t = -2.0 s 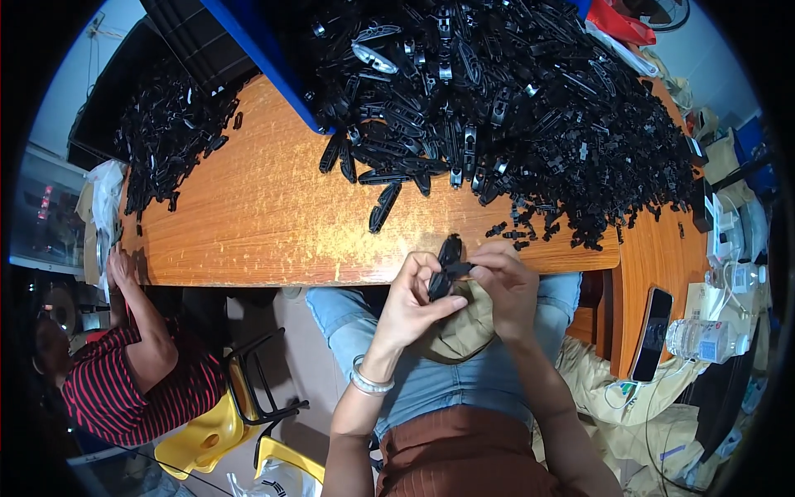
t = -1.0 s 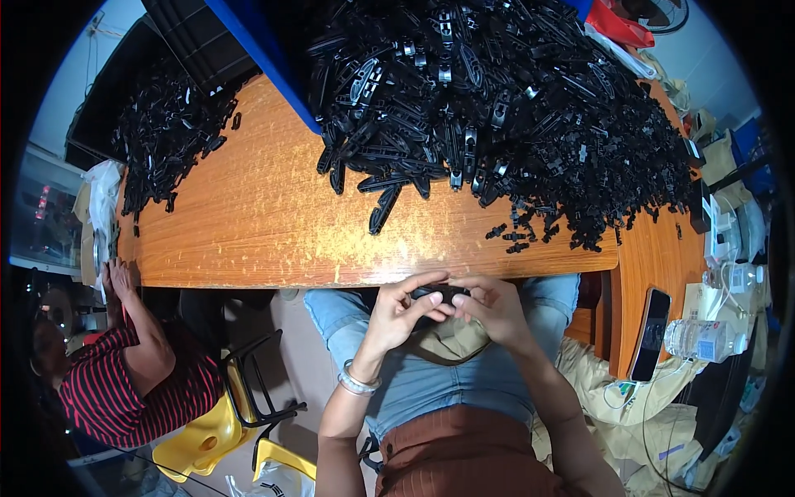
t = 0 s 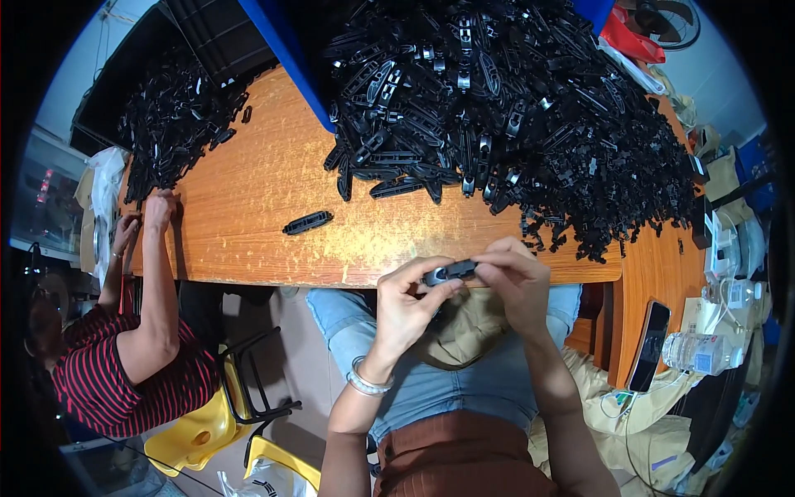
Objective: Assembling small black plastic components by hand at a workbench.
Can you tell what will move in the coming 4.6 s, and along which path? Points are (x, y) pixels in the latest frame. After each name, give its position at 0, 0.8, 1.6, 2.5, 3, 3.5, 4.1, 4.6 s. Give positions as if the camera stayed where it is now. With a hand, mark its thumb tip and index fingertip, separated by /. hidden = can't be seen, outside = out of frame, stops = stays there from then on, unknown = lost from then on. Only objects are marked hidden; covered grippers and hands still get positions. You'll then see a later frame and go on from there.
oblong black plastic housing: (448, 272) (445, 306) hidden hidden hidden hidden hidden hidden
oblong black plastic housing: (307, 222) (307, 222) (476, 270) (475, 288) (454, 298) (456, 300) hidden hidden
small black plastic insert: hidden hidden (497, 278) (475, 292) (471, 295) hidden hidden hidden
oblong black plastic housing: (395, 188) (395, 188) (395, 188) (395, 188) (395, 188) (395, 188) (423, 211) (462, 268)
small black plastic insert: hidden hidden hidden hidden hidden hidden (527, 237) (480, 266)
left hand: (452, 285)/(449, 263) (398, 269)/(406, 255) (444, 276)/(457, 261) (476, 306)/(483, 263) (462, 306)/(462, 289) (452, 298)/(460, 284) (410, 229)/(407, 226) (458, 277)/(453, 262)
right hand: (482, 265)/(475, 256) (465, 315)/(460, 299) (508, 278)/(504, 263) (491, 295)/(486, 285) (488, 299)/(491, 288) (473, 309)/(473, 290) (516, 247)/(516, 243) (494, 270)/(489, 260)

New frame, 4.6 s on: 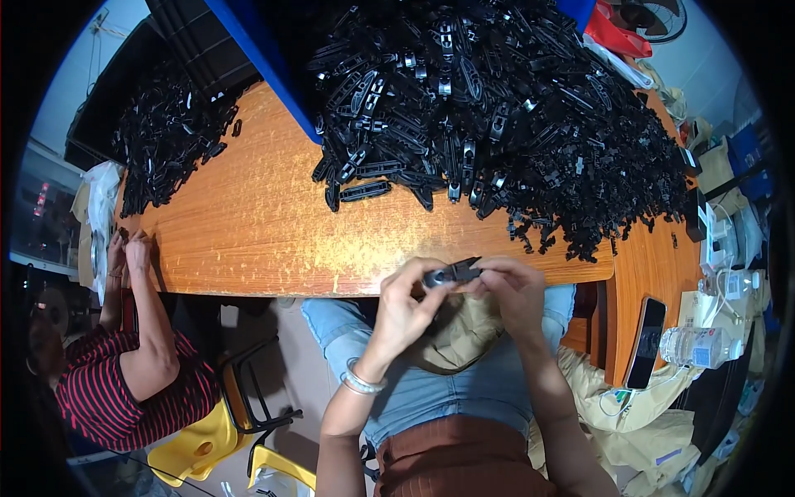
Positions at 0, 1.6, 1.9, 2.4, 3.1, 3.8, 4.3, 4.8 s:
heap of black plastic housings: (420, 108) (416, 102) (425, 94) (413, 128) (427, 139) stops
oblong black plastic housing: hidden hidden hidden hidden hidden hidden (475, 254) (453, 288)
left hand: (446, 283)/(441, 268) (421, 120)/(394, 85) (479, 76)/(456, 46) (485, 126)/(468, 104) (320, 224)/(292, 200) (460, 268)/(481, 243) (456, 258)/(453, 244) (452, 296)/(446, 283)
right hand: (481, 274)/(476, 265) (464, 260)/(471, 234) (418, 274)/(408, 245) (403, 267)/(394, 258) (400, 295)/(384, 282) (418, 303)/(404, 285) (433, 318)/(426, 309) (515, 271)/(523, 264)

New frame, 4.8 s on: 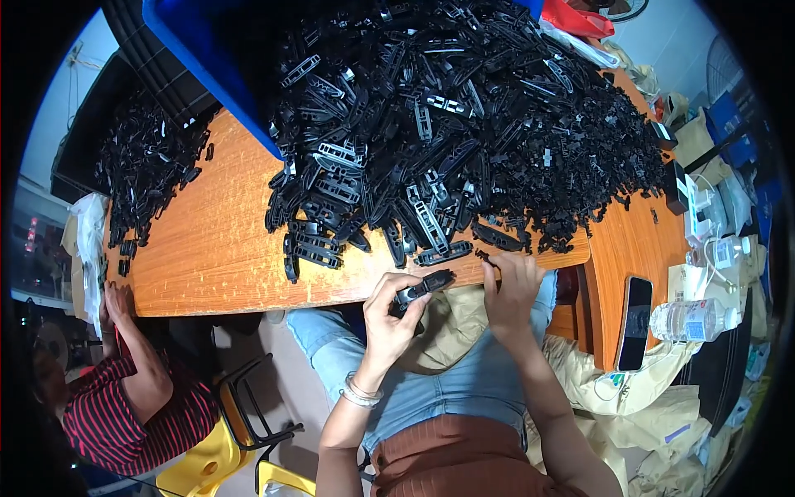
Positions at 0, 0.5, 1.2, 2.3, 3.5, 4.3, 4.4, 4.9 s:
oblong black plastic housing: (424, 287) (429, 305) hidden hidden hidden hidden hidden hidden
small black plastic insert: (484, 257) (439, 302) hidden hidden hidden hidden hidden hidden
oblong black plastic housing: (395, 245) (395, 245) (394, 247) (465, 302) hidden hidden hidden hidden
small black plastic insert: (520, 260) (520, 260) (520, 260) (471, 293) hidden hidden hidden hidden
oblong black plastic housing: (497, 237) (497, 237) (497, 237) (497, 237) (496, 242) (459, 300) (458, 303) (457, 306)
left hand: (424, 296)/(416, 283) (440, 312)/(439, 296) (423, 279)/(433, 258) (457, 305)/(449, 272) (475, 255)/(484, 233) (468, 311)/(462, 287) (467, 314)/(463, 293) (458, 313)/(462, 298)
right hand: (487, 265)/(494, 256) (459, 305)/(456, 299) (469, 321)/(464, 304) (489, 297)/(485, 286) (504, 286)/(507, 279) (487, 296)/(486, 288) (482, 302)/(481, 293) (473, 315)/(468, 295)

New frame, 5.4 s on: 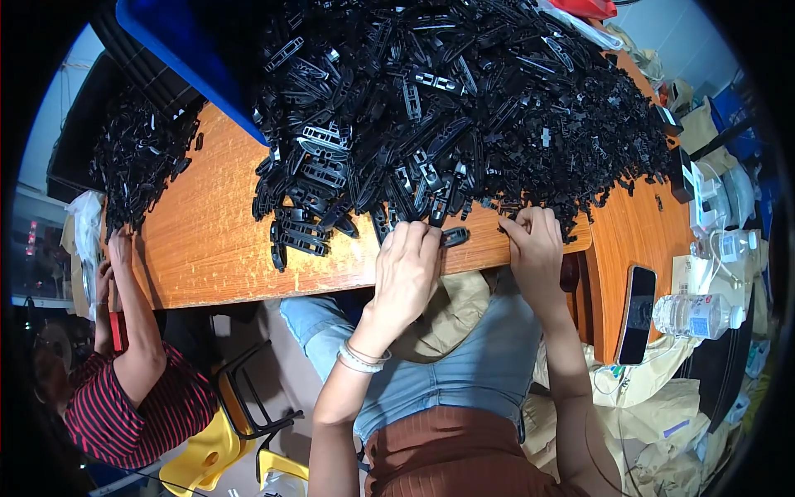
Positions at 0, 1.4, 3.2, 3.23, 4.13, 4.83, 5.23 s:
oblong black plastic housing: (445, 239) (443, 290) hidden hidden hidden hidden hidden
small black plastic insert: (508, 222) (458, 287) hidden hidden hidden hidden hidden
oblong black plastic housing: hidden hidden (410, 231) (410, 231) (410, 231) (412, 248) (436, 275)
small black plastic insert: hidden hidden hidden hidden hidden (474, 220) (455, 266)
left hand: (432, 256)/(435, 229) (449, 297)/(445, 282) (442, 304)/(439, 281) (442, 303)/(438, 283) (421, 251)/(401, 253) (415, 261)/(400, 242) (444, 285)/(435, 266)
right hand: (517, 233)/(511, 221) (464, 296)/(464, 277) (462, 293)/(456, 282) (463, 292)/(456, 284) (472, 257)/(469, 246) (476, 225)/(474, 216) (470, 265)/(463, 249)

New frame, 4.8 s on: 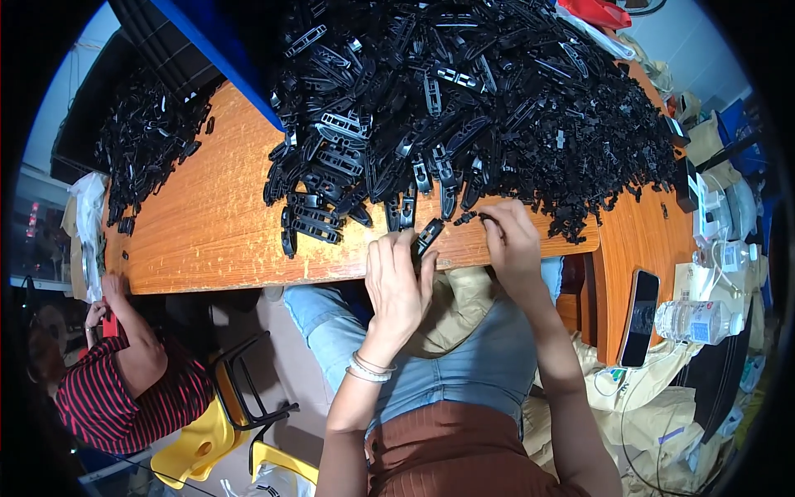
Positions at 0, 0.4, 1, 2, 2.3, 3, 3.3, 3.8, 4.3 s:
oblong black plastic housing: (425, 240) (448, 267) (442, 278) hidden hidden hidden hidden hidden hidden
small black plastic insert: (486, 216) (467, 260) (456, 274) hidden hidden hidden hidden hidden hidden
oblong black plastic housing: (447, 199) (447, 199) (447, 199) (437, 217) (440, 244) (436, 265) (443, 275) hidden hidden
small black plastic insert: (465, 219) (465, 219) (465, 219) (460, 227) (470, 243) (452, 262) hidden hidden hidden
left hand: (426, 254)/(413, 234) (454, 279)/(446, 259) (455, 290)/(451, 267) (441, 220)/(434, 207) (424, 255)/(425, 240) (441, 273)/(437, 255) (441, 283)/(442, 270) (444, 239)/(430, 222) outside
right hand: (488, 221)/(486, 212) (482, 259)/(475, 243) (477, 275)/(473, 266) (470, 230)/(466, 223) (479, 242)/(471, 227) (466, 269)/(464, 254) (462, 283)/(458, 263) (531, 205)/(533, 200) (524, 212)/(528, 210)

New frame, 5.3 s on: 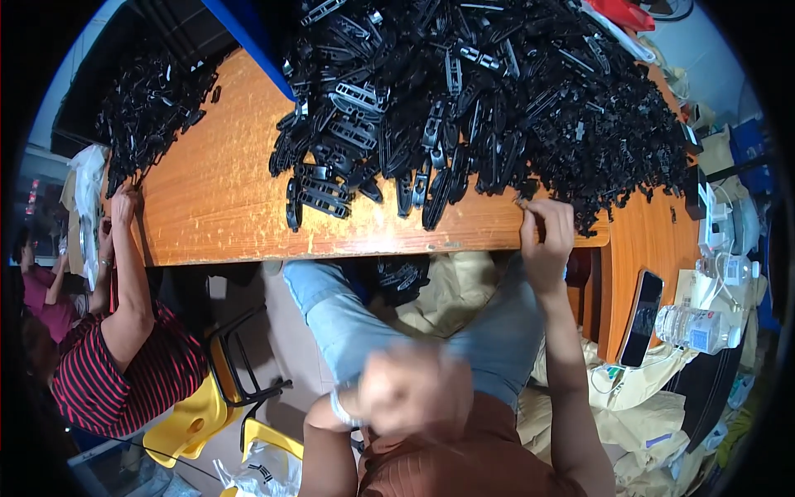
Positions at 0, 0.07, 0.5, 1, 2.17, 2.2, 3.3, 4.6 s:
oblong black plastic housing: (436, 201) (436, 201) (440, 214) (456, 256) hidden hidden hidden hidden
small black plastic insert: hidden hidden (504, 223) (472, 255) hidden hidden hidden hidden
oblong black plastic housing: hidden hidden (460, 176) (460, 176) (450, 184) (448, 185) (458, 267) (438, 271)
small black plastic insert: hidden hidden (515, 199) (515, 199) (509, 209) (509, 210) (470, 264) hidden
left hand: (453, 379)/(449, 380) (458, 297)/(448, 289) (444, 228)/(434, 211) (460, 265)/(460, 245) (452, 199)/(441, 174) (447, 202)/(439, 180) (464, 282)/(461, 246) (450, 258)/(447, 244)
right hand: (531, 212)/(533, 208) (527, 215)/(528, 209) (511, 231)/(511, 224) (491, 251)/(492, 249) (520, 212)/(522, 203) (518, 215)/(521, 206) (483, 268)/(480, 257) (466, 289)/(458, 276)

